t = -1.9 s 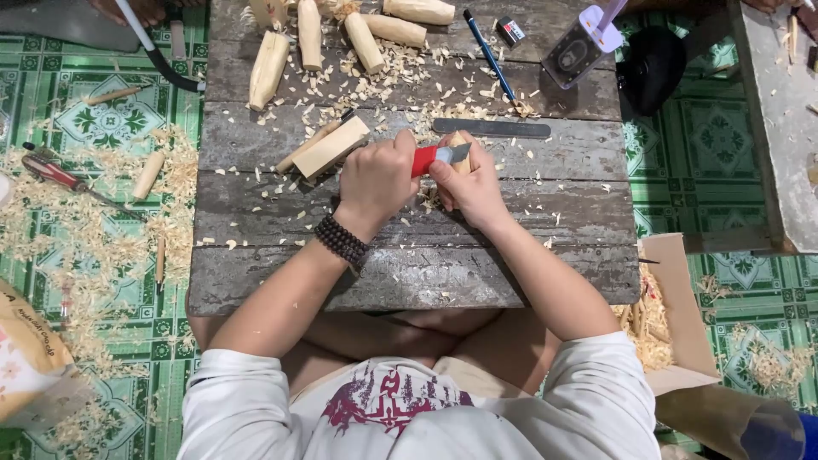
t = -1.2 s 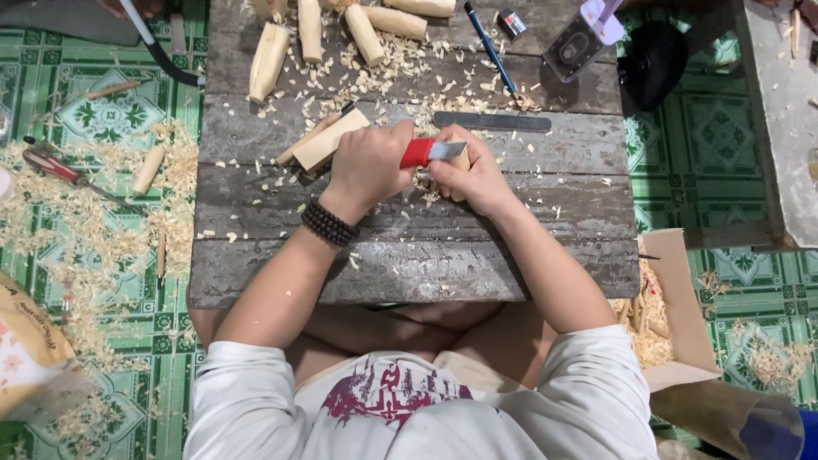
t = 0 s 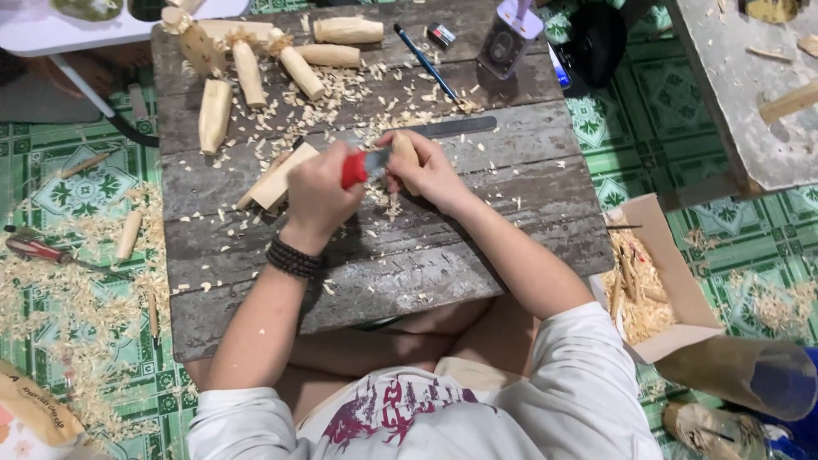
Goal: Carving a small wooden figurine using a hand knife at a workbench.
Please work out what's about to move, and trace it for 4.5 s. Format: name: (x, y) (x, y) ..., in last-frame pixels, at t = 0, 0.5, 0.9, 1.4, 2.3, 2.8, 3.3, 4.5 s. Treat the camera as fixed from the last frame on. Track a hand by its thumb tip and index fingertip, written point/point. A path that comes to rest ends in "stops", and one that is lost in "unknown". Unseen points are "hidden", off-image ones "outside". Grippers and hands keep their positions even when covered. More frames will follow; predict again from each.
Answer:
red utility knife: (354, 169) (346, 173) (227, 158) (500, 227) (375, 169) stops
small whittled wooden piece: (405, 155) (408, 152) (428, 135) (154, 436) (414, 162) stops
left hand: (361, 164)/(350, 165) (360, 159)/(350, 175) (247, 124)/(252, 153) (514, 249)/(515, 251) (369, 175)/(359, 163) (371, 179)/(370, 161) (369, 179)/(362, 168) (368, 178)/(360, 165)
right hand: (387, 161)/(382, 144) (383, 157)/(385, 145) (400, 139)/(403, 132) outside/(128, 444) (390, 179)/(394, 160) (383, 191)/(397, 165) (382, 169)/(399, 160) (383, 168)/(394, 171)

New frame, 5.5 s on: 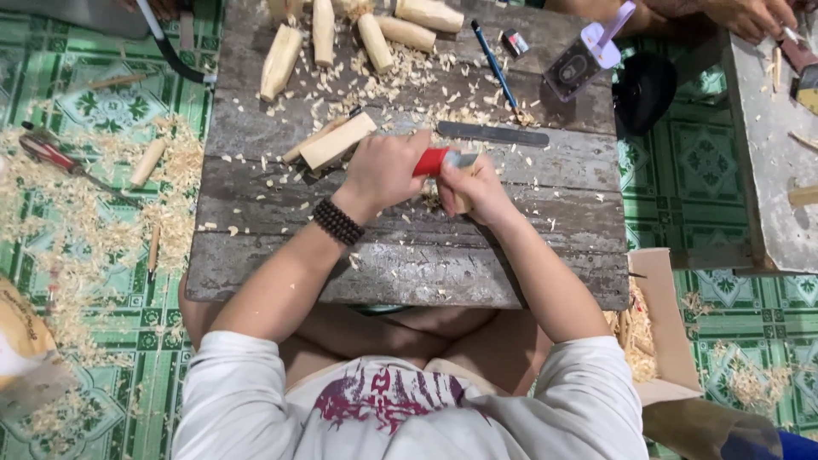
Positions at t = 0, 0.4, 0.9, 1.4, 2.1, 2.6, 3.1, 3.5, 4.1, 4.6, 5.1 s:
red utility knife: (429, 162) (429, 147) (419, 140) (426, 153) (425, 152) (421, 150) (421, 151) (422, 141) (426, 151) (427, 157) (430, 147)
small whittled wooden piece: (461, 189) (464, 171) (452, 167) (465, 153) (466, 153) (464, 153) (464, 151) (463, 150) (469, 157) stops
left hand: (420, 167)/(419, 151) (410, 156)/(408, 144) (424, 147)/(415, 134) (415, 160)/(411, 145) (411, 160)/(405, 147) (411, 158)/(402, 143) (407, 158)/(401, 146) (406, 152)/(401, 142) (415, 159)/(409, 145) (415, 164)/(413, 145) (411, 158)/(409, 141)
right hand: (443, 159)/(443, 187) (443, 141)/(448, 183) (436, 154)/(437, 139) (431, 177)/(446, 143) (439, 153)/(448, 141) (436, 151)/(446, 138) (436, 150)/(451, 127) (444, 145)/(448, 128) (442, 151)/(457, 132) (442, 157)/(455, 133) (446, 145)/(452, 141)

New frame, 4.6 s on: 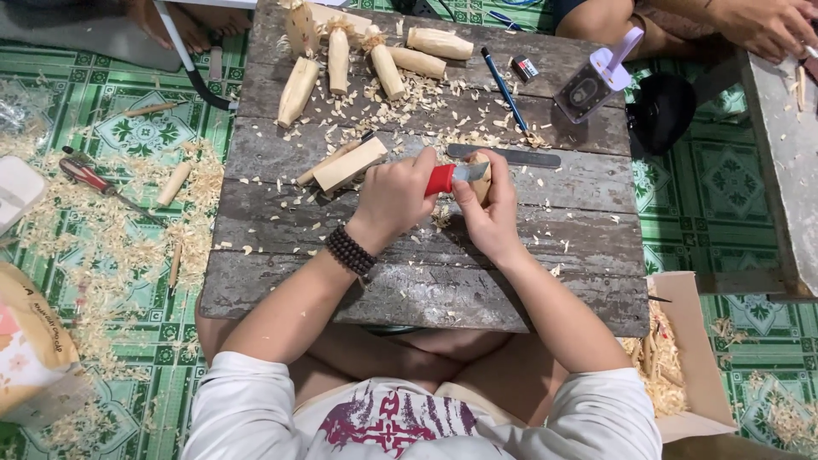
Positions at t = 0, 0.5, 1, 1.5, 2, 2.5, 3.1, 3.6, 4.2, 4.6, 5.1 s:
red utility knife: (440, 179) (444, 169) (440, 170) (440, 174) (439, 174) (443, 160) (444, 174) stops
left hand: (428, 185)/(426, 168) (425, 180)/(423, 164) (425, 178)/(423, 163) (424, 179)/(424, 169) (435, 186)/(426, 165) (462, 176)/(451, 143) (439, 175)/(429, 160) (426, 173)/(425, 166) (430, 172)/(430, 167) (433, 175)/(436, 165) (425, 171)/(432, 162)
right hand: (454, 179)/(466, 156) (458, 167)/(463, 163) (457, 166)/(462, 157) (455, 174)/(464, 154) (457, 174)/(474, 156) (492, 155)/(463, 140) (451, 172)/(460, 156) (459, 168)/(466, 160) (454, 174)/(465, 172) (458, 174)/(460, 178) (458, 177)/(464, 182)

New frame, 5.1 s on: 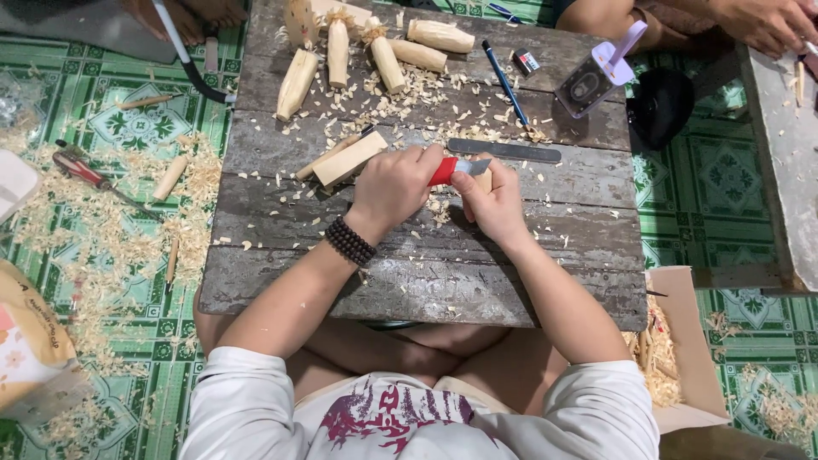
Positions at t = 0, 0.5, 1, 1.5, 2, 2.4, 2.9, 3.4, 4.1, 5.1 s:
red utility knife: (442, 171) (430, 159) (376, 126) (442, 176) (442, 167) (438, 169) (434, 172) (436, 173) (433, 175) (428, 170)
small whittled wooden piece: (482, 180) (479, 176) (528, 144) (478, 169) (485, 167) (479, 174) stops
left hand: (423, 167)/(430, 158) (422, 166)/(422, 151) (409, 117)/(402, 137) (427, 168)/(433, 156) (426, 165)/(429, 155) (421, 171)/(422, 160) (422, 175)/(427, 157) (421, 175)/(428, 157) (423, 176)/(427, 161) (426, 170)/(424, 157)
right hand: (456, 173)/(462, 179) (452, 170)/(459, 173) (534, 115)/(528, 98) (446, 181)/(460, 168) (456, 171)/(465, 168) (449, 171)/(465, 177) (444, 179)/(458, 171) (439, 185)/(458, 172) (442, 186)/(459, 171) (456, 174)/(469, 164)

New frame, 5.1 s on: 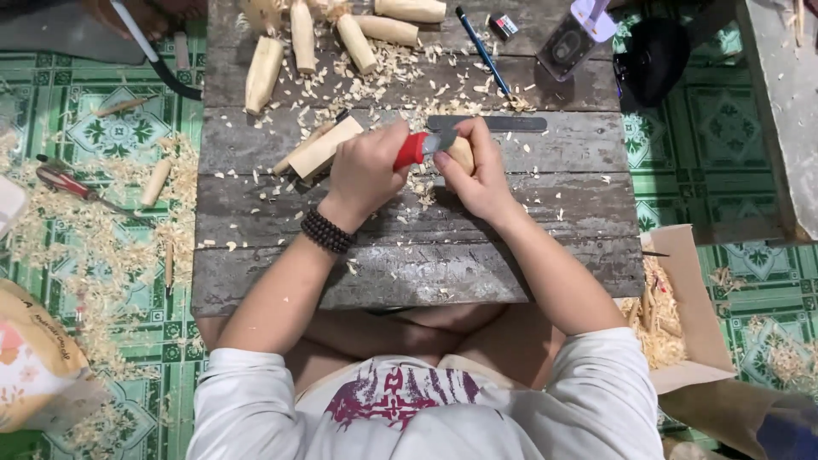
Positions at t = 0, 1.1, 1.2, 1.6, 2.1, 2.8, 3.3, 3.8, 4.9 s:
red utility knife: (410, 151) (394, 128) (392, 126) (419, 150) (424, 147) (424, 148) (428, 143) (324, 120) (372, 126)
small whittled wooden piece: (459, 156) (442, 158) (443, 154) (456, 153) (459, 147) (459, 150) (463, 150) (474, 133) (473, 144)
left hand: (408, 152)/(404, 138) (423, 130)/(421, 142) (418, 126)/(420, 139) (415, 153)/(409, 144) (406, 157)/(406, 144) (408, 155)/(411, 144) (404, 150)/(407, 138) (349, 98)/(342, 89) (406, 136)/(395, 148)
right hand: (438, 154)/(450, 142) (430, 159)/(436, 141) (431, 156)/(435, 141) (467, 128)/(441, 122) (438, 146)/(443, 133) (439, 146)/(443, 141) (445, 141)/(446, 151) (462, 125)/(464, 115) (490, 117)/(458, 118)

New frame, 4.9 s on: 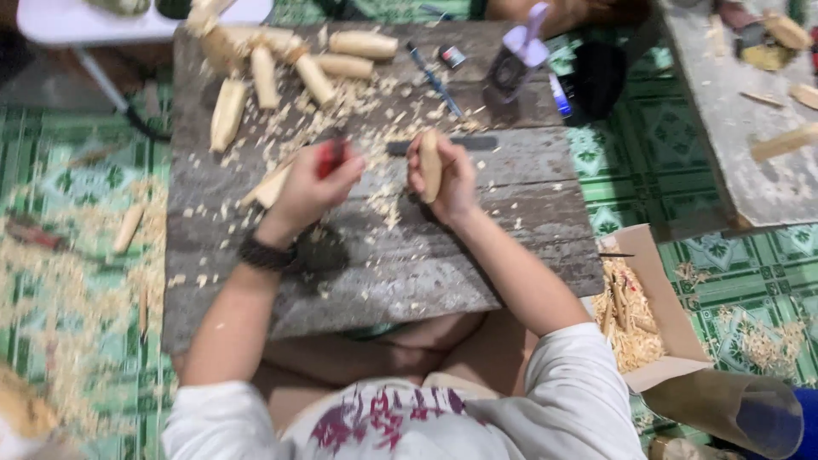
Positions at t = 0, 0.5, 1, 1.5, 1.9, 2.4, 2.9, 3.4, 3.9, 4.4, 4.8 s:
red utility knife: (331, 157) (409, 214) (376, 173) (379, 178) (381, 171) (379, 178) (304, 132) outside (169, 385) (170, 372) (169, 365)
small whittled wooden piece: (429, 166) (427, 168) (409, 172) (415, 167) (414, 173) (413, 173) (437, 159) (748, 259) (553, 307) (553, 302) (552, 300)
left hand: (363, 164)/(355, 175) (405, 237)/(422, 238) (370, 186)/(361, 175) (368, 188)/(365, 178) (366, 183)/(365, 173) (364, 187)/(365, 177) (320, 127)/(317, 116) outside (121, 367)/(135, 356) (122, 361)/(142, 336) (121, 356)/(142, 331)
right hand: (441, 140)/(413, 143) (441, 141)/(410, 144) (417, 147)/(392, 141) (384, 184)/(397, 166) (375, 181)/(391, 174) (376, 200)/(400, 167) (411, 155)/(416, 157) (788, 270)/(789, 231) (576, 299)/(565, 296) (576, 295)/(565, 283) (558, 283)/(559, 293)

